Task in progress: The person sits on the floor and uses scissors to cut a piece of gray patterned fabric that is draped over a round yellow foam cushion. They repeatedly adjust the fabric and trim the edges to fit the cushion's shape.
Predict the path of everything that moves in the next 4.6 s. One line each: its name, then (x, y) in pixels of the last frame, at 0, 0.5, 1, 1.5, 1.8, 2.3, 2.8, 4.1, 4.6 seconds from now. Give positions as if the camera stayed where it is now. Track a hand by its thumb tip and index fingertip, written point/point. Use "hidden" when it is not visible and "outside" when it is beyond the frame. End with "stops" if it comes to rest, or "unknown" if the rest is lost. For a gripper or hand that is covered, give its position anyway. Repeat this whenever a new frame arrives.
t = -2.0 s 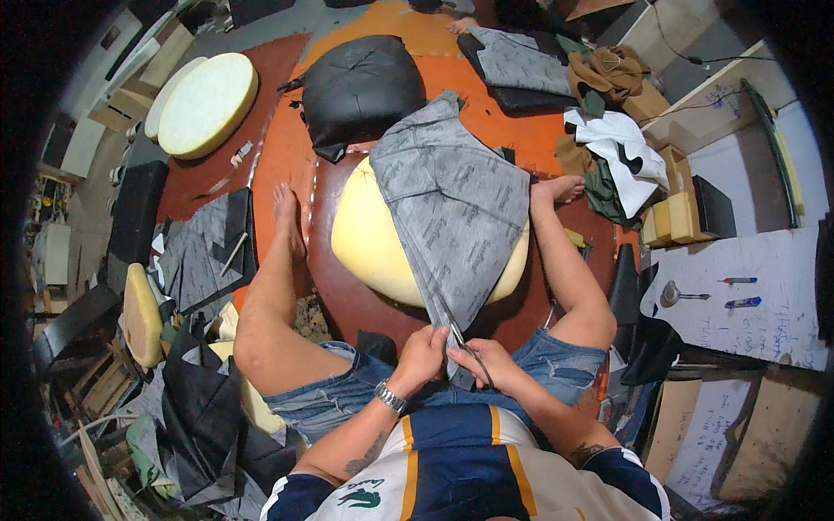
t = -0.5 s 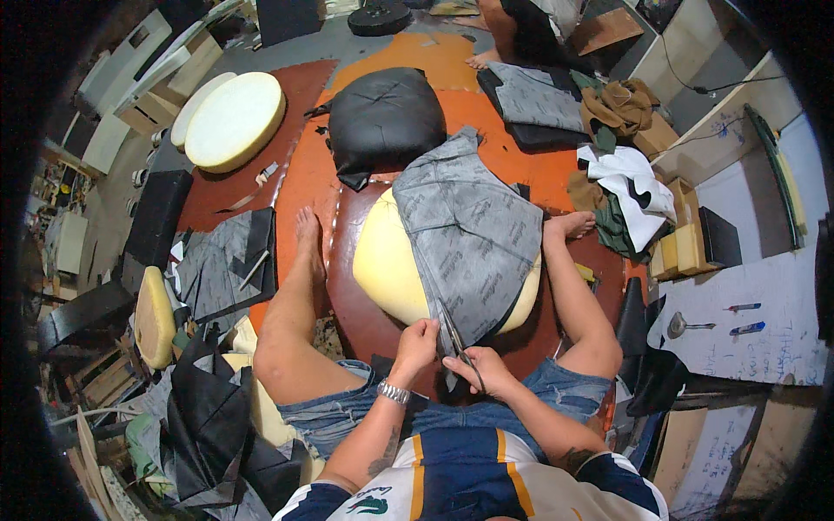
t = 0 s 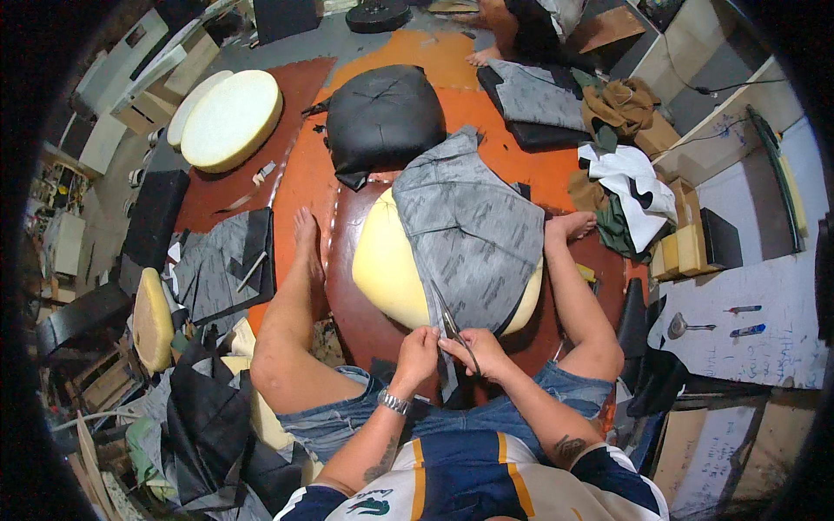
gray patterned fabric cover: (468, 237) (468, 231) (468, 233) (467, 231) (468, 230) (469, 232) (469, 232) (466, 227) (439, 244)
metal scissors: (455, 332) (449, 314) (442, 299) (442, 298) (442, 292) (601, 288) (613, 304) (605, 303) (604, 303)
narrow gray fabric strip: (440, 349) (437, 342) (436, 331) (431, 324) (429, 320) (145, 360) hidden hidden hidden
left hand: (434, 329)/(435, 338) (433, 330)/(431, 341) (432, 335)/(426, 345) (431, 337)/(427, 349) (433, 340)/(427, 353) (157, 361)/(161, 357) (450, 336)/(448, 349) (465, 324)/(454, 335) (354, 331)/(350, 321)
right hand: (439, 340)/(456, 357) (432, 313)/(448, 336) (427, 305)/(444, 327) (422, 301)/(444, 319) (423, 301)/(449, 311) (590, 283)/(581, 291) (606, 300)/(595, 308) (599, 299)/(588, 305) (600, 300)/(588, 306)

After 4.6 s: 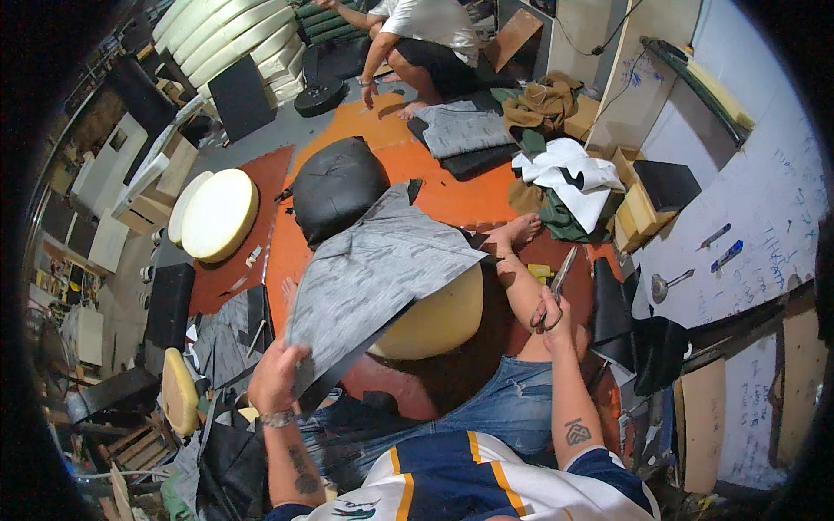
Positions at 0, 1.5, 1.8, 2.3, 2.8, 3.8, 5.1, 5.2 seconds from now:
gray patterned fabric cover: (371, 276) (424, 288) (454, 243) (374, 7) (382, 242) (384, 270) stops
metal scissors: (554, 289) (575, 201) outside hidden (444, 321) (474, 398) (468, 386) (468, 386)
left hand: (311, 350)/(311, 346) (354, 304)/(355, 288) (353, 311)/(356, 304) (234, 33)/(230, 26) (378, 311)/(390, 325) (441, 377)/(447, 372) (420, 346)/(427, 342) (422, 346)/(428, 340)
right hand: (546, 287)/(540, 297) (499, 225)/(505, 173) (526, 25)/outside unknown

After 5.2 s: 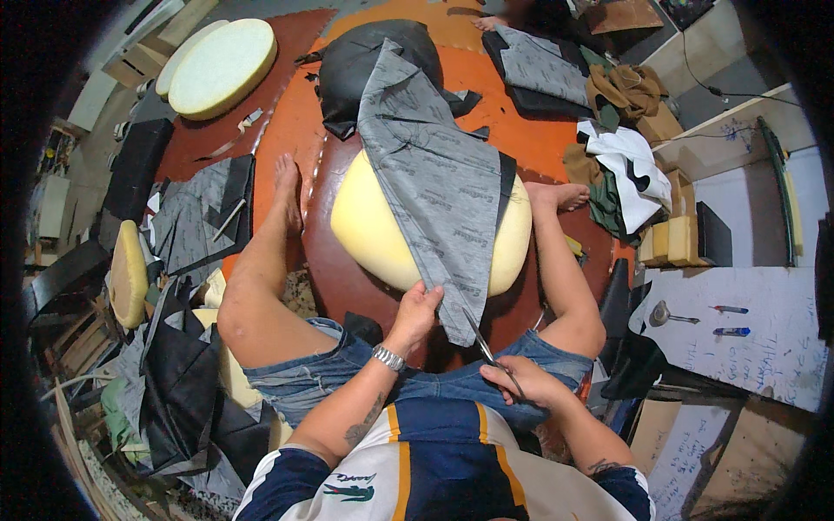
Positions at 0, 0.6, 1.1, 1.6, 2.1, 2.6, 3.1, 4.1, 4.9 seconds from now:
metal scissors: (486, 350) (487, 352) (485, 353) (484, 353) (485, 355) (489, 355) (479, 341) (473, 325) (474, 330)
left hand: (443, 287)/(448, 280) (458, 297)/(459, 288) (460, 313)/(458, 296) (457, 318)/(454, 298) (458, 317)/(453, 297) (456, 319)/(451, 297) (456, 319)/(449, 299) (444, 295)/(452, 308) (441, 291)/(450, 306)
right hand: (481, 369)/(494, 386) (483, 372)/(495, 389) (481, 372)/(493, 390) (478, 371)/(486, 388) (483, 373)/(492, 392) (480, 375)/(500, 387) (466, 357)/(489, 373) (457, 338)/(477, 354) (464, 352)/(482, 359)

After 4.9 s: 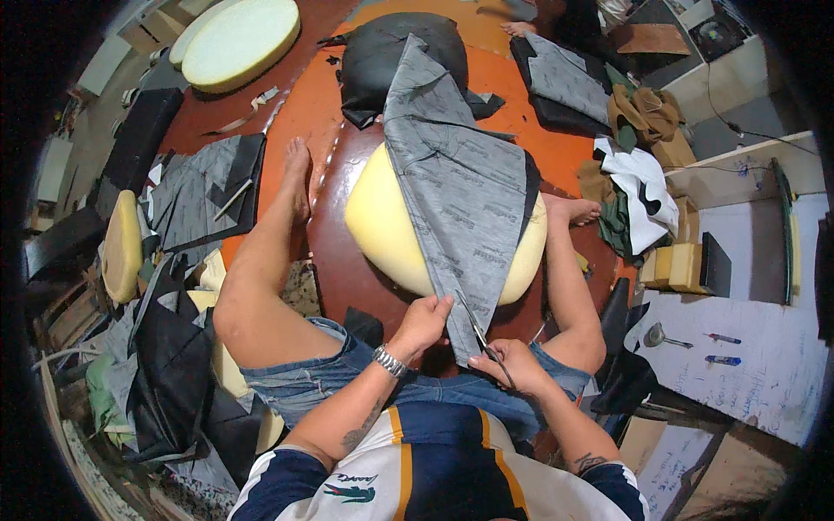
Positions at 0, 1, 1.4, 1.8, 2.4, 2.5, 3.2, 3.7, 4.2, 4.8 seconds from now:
metal scissors: (481, 339) (467, 318) (463, 311) (458, 300) (453, 288) (449, 281) (440, 262) (434, 246) (429, 233) (430, 233)
narrow gray fabric strip: hidden hidden hidden (444, 322) (435, 310) (433, 303) (422, 290) (421, 290) (421, 285) (422, 283)
left hand: (451, 296)/(458, 311) (440, 286)/(447, 296) (439, 290)/(443, 300) (437, 291)/(435, 302) (430, 295)/(426, 303) (430, 296)/(425, 304) (422, 297)/(414, 305) stops
right hand: (470, 359)/(486, 367) (448, 322)/(470, 336) (447, 319)/(469, 335) (442, 311)/(464, 325) (433, 295)/(457, 311) (430, 288)/(453, 305) (419, 266)/(440, 287) (414, 250)/(439, 276) (411, 238)/(432, 263) (409, 239)/(435, 258)

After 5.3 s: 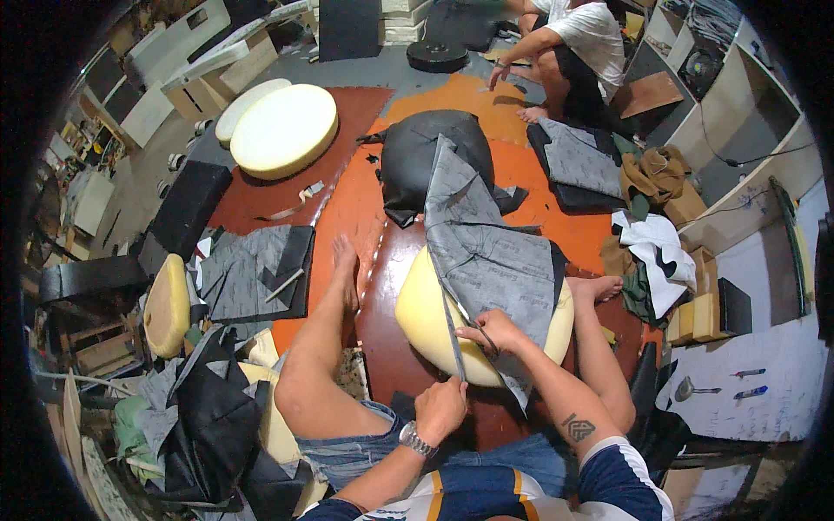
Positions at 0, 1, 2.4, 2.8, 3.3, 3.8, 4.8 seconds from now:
gray patterned fabric cover: (490, 260) (496, 271) (496, 277) (490, 274) (483, 258) (504, 236) (486, 309)
metal scissors: (470, 323) (599, 359) (594, 358) (596, 356) (592, 355) (590, 352) (599, 350)
narrow gray fabric strip: (459, 359) (211, 384) (247, 424) stops
left hand: (465, 387)/(458, 392) (163, 382)/(154, 371) (492, 380)/(486, 383) (469, 374)/(454, 366) (520, 342)/(507, 313) (482, 303)/(478, 293) (434, 287)/(441, 273)
right hand: (455, 333)/(482, 342) (595, 355)/(589, 365) (586, 353)/(582, 368) (585, 353)/(584, 367) (581, 352)/(578, 365) (579, 350)/(575, 363) (591, 343)/(582, 348)

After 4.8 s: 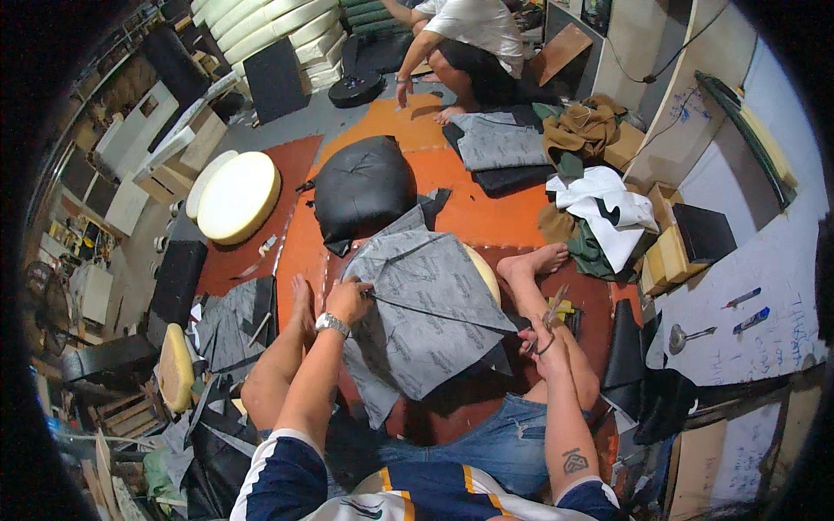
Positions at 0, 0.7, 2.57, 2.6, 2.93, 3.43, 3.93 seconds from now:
gray patterned fabric cover: (420, 310) (440, 56) (437, 281) (437, 281) (436, 274) stops
metal scissors: (546, 323) (755, 127) (460, 414) (461, 414) (458, 402) (460, 406) (454, 395)
left hand: (365, 301)/(370, 288) (233, 48)/(228, 39) (445, 387)/(444, 380) (445, 388)/(444, 380) (446, 384)/(444, 379) (446, 383)/(446, 380) (438, 370)/(443, 380)
right hand: (533, 317)/(528, 325) (710, 119)/(694, 87) (453, 424)/(467, 449) (453, 424)/(467, 447) (449, 411)/(467, 433) (448, 420)/(465, 435) (441, 408)/(459, 424)

